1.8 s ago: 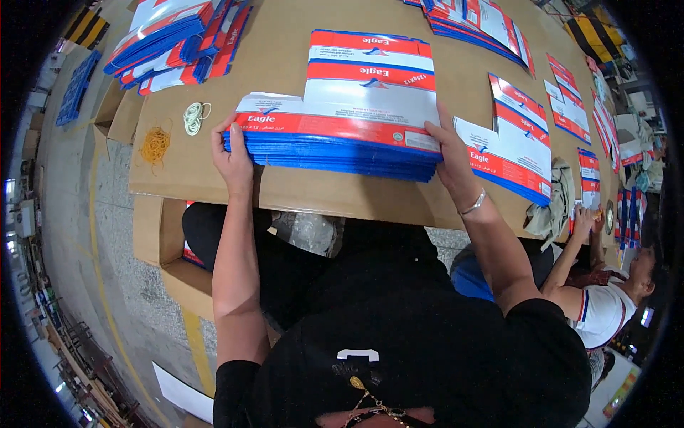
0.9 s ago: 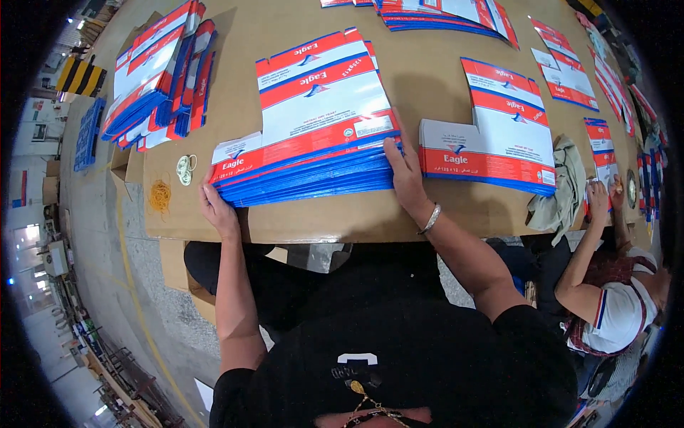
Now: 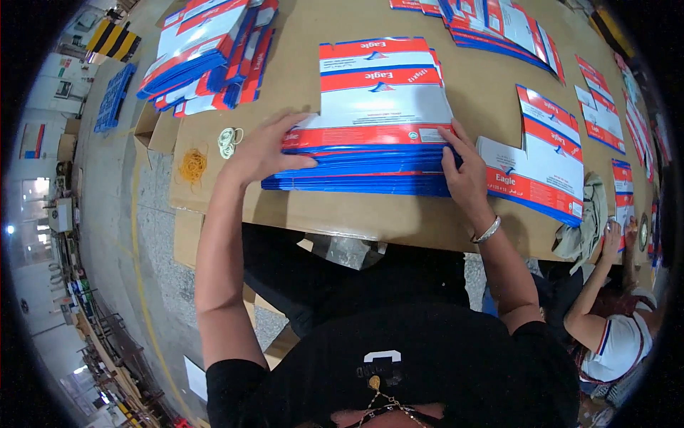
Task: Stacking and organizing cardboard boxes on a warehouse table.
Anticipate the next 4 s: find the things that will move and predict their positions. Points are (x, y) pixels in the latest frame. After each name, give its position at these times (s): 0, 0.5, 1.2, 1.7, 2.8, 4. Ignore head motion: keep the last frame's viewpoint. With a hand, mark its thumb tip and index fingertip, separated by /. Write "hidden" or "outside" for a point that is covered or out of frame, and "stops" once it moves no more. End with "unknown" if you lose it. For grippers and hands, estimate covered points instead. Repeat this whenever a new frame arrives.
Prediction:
stack of flat red, white and blue Eagle cartons: (369, 144) (364, 141) (287, 170) stops
flat red, white and blue Eagle carton: (381, 98) (381, 95) (396, 77) (428, 95) (406, 162) (442, 193)
left hand: (312, 163)/(303, 114) (314, 166)/(312, 115) (311, 169)/(306, 80) (334, 176)/(310, 123) (289, 237)/(276, 229) (370, 281)/(359, 263)
right hand: (446, 151)/(444, 129) (449, 148)/(445, 129) (471, 143)/(476, 121) (524, 179)/(510, 140) (517, 164)/(489, 163) (487, 132)/(450, 124)

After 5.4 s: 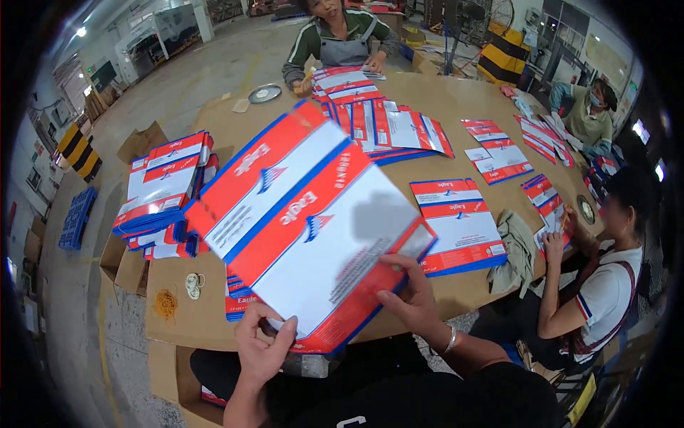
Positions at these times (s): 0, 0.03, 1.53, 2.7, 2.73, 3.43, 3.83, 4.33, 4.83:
flat red, white and blue Eagle carton: (318, 228) (322, 225) (471, 201) (453, 223) (451, 223) (462, 218) stops
flat red, white and blue Eagle carton: (290, 181) (290, 181) (290, 181) (300, 214) (298, 215) (294, 209) (351, 217) (338, 235) (323, 246)
left hand: (290, 323)/(276, 322) (292, 320)/(277, 319) (261, 279)/(245, 254) (261, 283)/(250, 244) (261, 282)/(250, 243) (260, 280)/(243, 221) (291, 325)/(267, 249) (285, 304)/(265, 285) (270, 316)/(256, 294)
right hand: (375, 300)/(380, 259) (378, 297)/(383, 257) (478, 235)/(481, 221) (417, 280)/(408, 253) (417, 280)/(408, 253) (417, 248)/(424, 217) (441, 236)/(427, 220) (431, 250)/(424, 221) (417, 270)/(411, 239)

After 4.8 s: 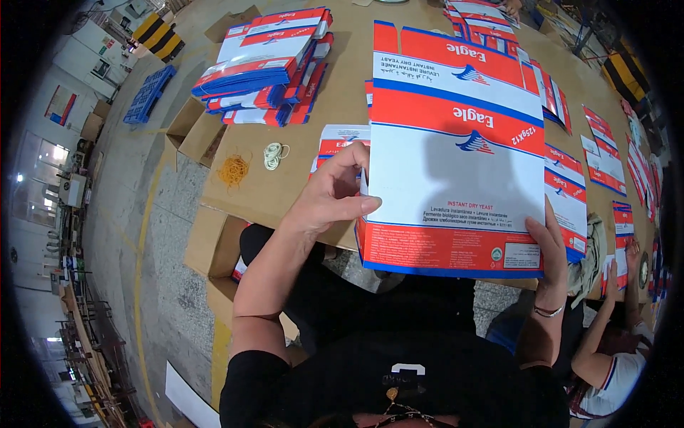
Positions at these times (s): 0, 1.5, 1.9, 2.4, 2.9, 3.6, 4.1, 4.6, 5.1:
flat red, white and blue Eagle carton: (457, 152) (504, 174) (460, 208) (472, 212) (475, 204) (524, 125) (529, 92) (493, 1) (493, 1)
left hand: (378, 206)/(368, 176) (408, 232)/(401, 202) (390, 275)/(393, 255) (419, 265)/(422, 253) (435, 264)/(432, 253) (374, 166)/(365, 130) (363, 186)/(358, 161) (362, 175)/(357, 159) (353, 175)/(349, 160)
right hand: (529, 223)/(529, 189) (580, 229)/(576, 209) (538, 224)/(533, 215) (533, 223)/(530, 222) (531, 235)/(535, 199) (567, 175)/(569, 160) (527, 103)/(528, 102) (490, 235)/(501, 185) (482, 234)/(498, 186)

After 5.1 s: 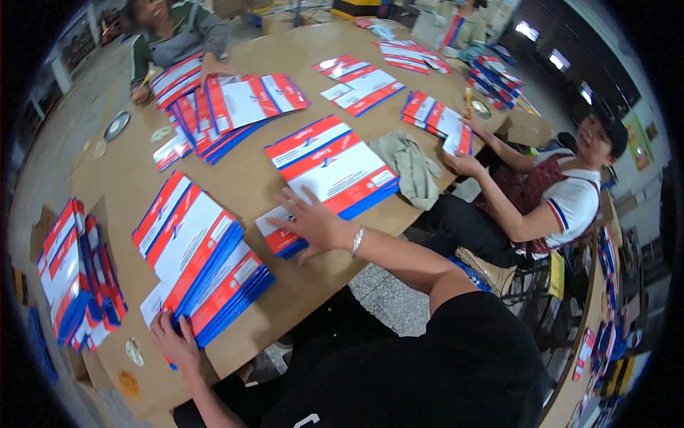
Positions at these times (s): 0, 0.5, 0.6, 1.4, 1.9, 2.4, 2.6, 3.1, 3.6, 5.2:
flat red, white and blue Eagle carton: (184, 238) (184, 238) (184, 238) (184, 238) (184, 238) (184, 238) (184, 238) (184, 238) (178, 235) (217, 259)
left hand: (181, 320)/(168, 312) (171, 305)/(155, 279) (172, 306)/(156, 276) (177, 304)/(166, 281) (170, 296)/(164, 276) (173, 296)/(165, 275) (172, 298)/(164, 276) (169, 292)/(155, 275) (163, 298)/(149, 285) (211, 297)/(209, 298)
right hand: (300, 262)/(271, 221) (315, 294)/(307, 283) (316, 296)/(306, 284) (318, 295)/(305, 285) (315, 297)/(303, 285) (314, 304)/(301, 288) (315, 305)/(300, 288) (314, 299)/(301, 286) (312, 300)/(301, 286) (338, 282)/(265, 190)

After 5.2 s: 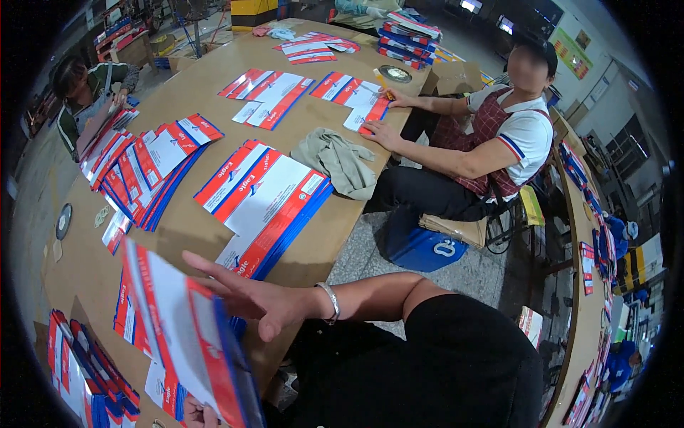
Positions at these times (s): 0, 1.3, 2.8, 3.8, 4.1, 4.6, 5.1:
flat red, white and blue Eagle carton: (184, 332) (195, 374) (236, 339) (222, 343) (218, 344) (203, 356) (201, 324)
left hand: (195, 367)/(195, 369) outside/(189, 425) (235, 418)/(224, 415) (241, 420)/(217, 403) (239, 423)/(214, 406) (232, 416)/(209, 402) (226, 405)/(205, 392)
right hand: (267, 337)/(185, 261) (304, 364)/(201, 300) (251, 299)/(237, 302) (245, 306)/(247, 312) (243, 311)/(250, 314) (206, 319)/(213, 313) (189, 272)/(176, 218)

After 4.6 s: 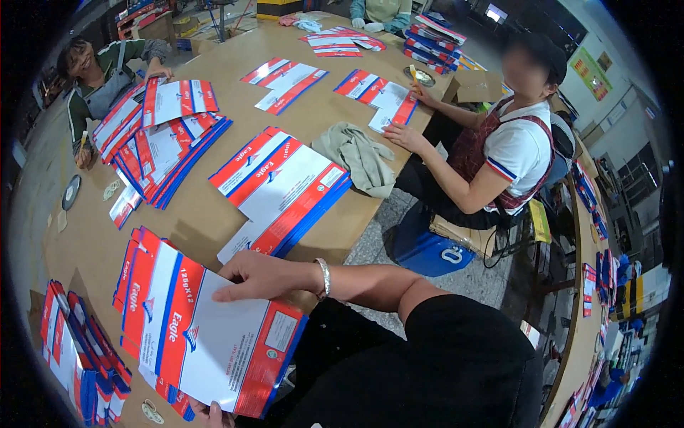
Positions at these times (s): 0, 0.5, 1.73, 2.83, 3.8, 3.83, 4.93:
flat red, white and blue Eagle carton: (205, 337) (207, 304) (234, 296) (257, 295) (261, 301) (259, 298) (267, 285)
left hand: (226, 401)/(204, 384) (222, 390)/(202, 374) (256, 385)/(242, 379) (260, 382)/(240, 369) (272, 366)/(260, 362) (272, 365)/(260, 362) (270, 362)/(264, 357)
right hand: (217, 299)/(223, 294) (208, 249)/(201, 192) (262, 247)/(270, 248) (291, 260)/(291, 258) (270, 353)/(270, 343) (269, 352)/(269, 342) (270, 350)/(258, 344)

